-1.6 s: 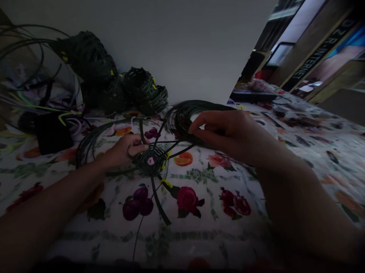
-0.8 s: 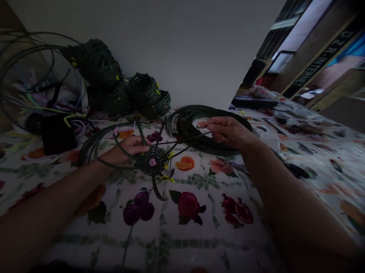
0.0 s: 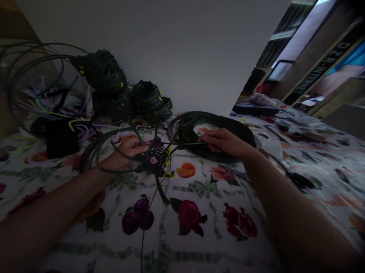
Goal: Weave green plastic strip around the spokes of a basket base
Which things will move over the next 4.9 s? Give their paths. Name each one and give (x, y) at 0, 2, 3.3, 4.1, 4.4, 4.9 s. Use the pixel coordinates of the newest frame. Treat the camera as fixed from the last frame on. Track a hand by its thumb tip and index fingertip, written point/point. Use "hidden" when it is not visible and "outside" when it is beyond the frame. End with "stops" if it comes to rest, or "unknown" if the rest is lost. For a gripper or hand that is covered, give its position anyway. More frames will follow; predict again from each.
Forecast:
green woven basket base with spokes: (153, 160) (159, 162) (155, 165) (155, 167) (153, 165) (152, 177)
thin green plastic weaving strip: (191, 143) (168, 179) (172, 185) (170, 181) (167, 177) (171, 169)
right hand: (202, 138)/(199, 143) (178, 155)/(176, 156) (176, 153)/(178, 158) (179, 151)/(180, 153) (176, 156)/(177, 161) (179, 160)/(176, 158)

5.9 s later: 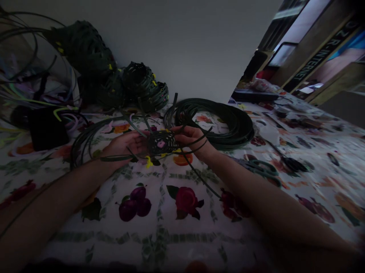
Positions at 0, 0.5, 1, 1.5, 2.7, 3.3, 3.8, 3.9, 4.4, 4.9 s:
green woven basket base with spokes: (161, 143) (167, 128) (162, 126) (158, 133) (167, 141) (167, 135) (161, 144) (161, 146) (163, 151) (161, 153)
thin green plastic weaving strip: (117, 158) (111, 150) (120, 141) (121, 140) (121, 125) (129, 118) (221, 91) (222, 93) (217, 118) (220, 122)
left hand: (143, 134)/(147, 134) (152, 143)/(152, 139) (153, 137)/(154, 139) (144, 135)/(145, 142) (117, 111)/(112, 111) (113, 110)/(138, 117) (155, 141)/(152, 140) stops
right hand: (174, 137)/(171, 131) (184, 127)/(181, 115) (175, 135)/(183, 113) (179, 128)/(173, 128) (178, 136)/(177, 131) (180, 133)/(179, 128) (173, 141)/(168, 133) (171, 143)/(167, 136) (169, 145)/(167, 136) (166, 146)/(164, 137)

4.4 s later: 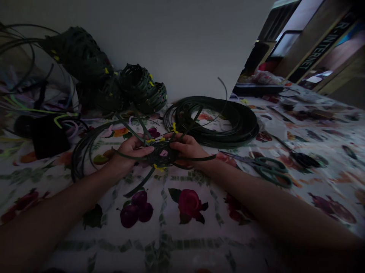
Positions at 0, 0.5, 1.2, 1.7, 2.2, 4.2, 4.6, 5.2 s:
green woven basket base with spokes: (163, 153) (161, 155) (159, 160) (155, 156) (154, 156) (164, 141) (162, 144) (164, 150)
thin green plastic weaving strip: (217, 116) (221, 120) (218, 119) (203, 119) (210, 116) (250, 128) (242, 164) (258, 160)
left hand: (156, 147)/(152, 142) (154, 146)/(150, 142) (157, 147)/(153, 146) (152, 142)/(148, 140) (151, 142)/(148, 140) (148, 142)/(148, 142) (153, 144)/(151, 144) (156, 149)/(156, 148)
right hand: (169, 146)/(166, 137) (166, 148)/(163, 139) (164, 151)/(161, 146) (174, 149)/(167, 142) (165, 151)/(167, 149) (175, 139)/(172, 138) (166, 144)/(165, 141) (166, 145)/(166, 147)

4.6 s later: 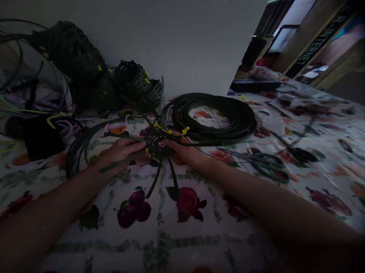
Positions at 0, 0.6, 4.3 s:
thin green plastic weaving strip: (240, 161) (255, 155) (189, 192)
right hand: (163, 142)/(161, 139) (162, 143)/(163, 146) (158, 153)/(157, 132)

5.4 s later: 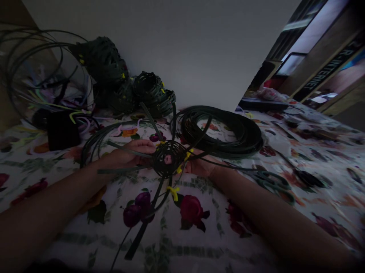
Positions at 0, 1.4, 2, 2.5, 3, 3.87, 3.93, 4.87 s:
green woven basket base with spokes: (168, 159) (169, 148) (173, 157) (171, 159) (170, 161) (168, 161) (166, 160) (174, 145)
thin green plastic weaving strip: (143, 212) (111, 176) (112, 169) (110, 171) (108, 173) (102, 176) (102, 175) (139, 150)
left hand: (158, 149)/(156, 147) (161, 150)/(156, 148) (163, 148)/(158, 147) (163, 150)/(159, 145) (164, 151)/(161, 148) (164, 150)/(158, 151) (162, 148)/(156, 150) (155, 142)/(154, 142)
right hand: (179, 148)/(173, 156) (179, 140)/(178, 144) (173, 148)/(174, 147) (173, 149)/(168, 143) (171, 152)/(167, 142) (168, 158)/(167, 150) (168, 157)/(168, 151) (186, 137)/(189, 141)

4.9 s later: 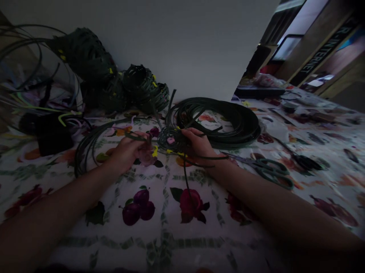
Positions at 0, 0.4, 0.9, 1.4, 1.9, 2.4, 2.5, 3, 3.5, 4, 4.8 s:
green woven basket base with spokes: (170, 140) (170, 136) (167, 134) (165, 130) (161, 129) (169, 159) (167, 160) (173, 130) (157, 144) (156, 145) (159, 158)
thin green plastic weaving strip: (134, 148) (138, 150) (144, 149) (151, 175) (111, 89) (152, 64) (169, 75) (134, 124) (234, 65) (230, 71) (218, 120)
left hand: (150, 138)/(149, 139) (159, 150)/(156, 143) (158, 146)/(155, 145) (156, 142)/(155, 141) (145, 135)/(146, 132) (154, 153)/(157, 153) (153, 150)/(156, 148) (129, 123)/(126, 120) (146, 133)/(141, 137) (145, 133)/(143, 136) (154, 143)/(148, 145)
right hand: (181, 130)/(185, 135) (183, 129)/(185, 131) (181, 132)/(183, 130) (174, 138)/(178, 133) (182, 130)/(176, 127) (181, 152)/(169, 143) (181, 156)/(168, 144) (184, 132)/(183, 123) (168, 158)/(158, 136) (179, 148)/(168, 136) (165, 150)/(161, 147)

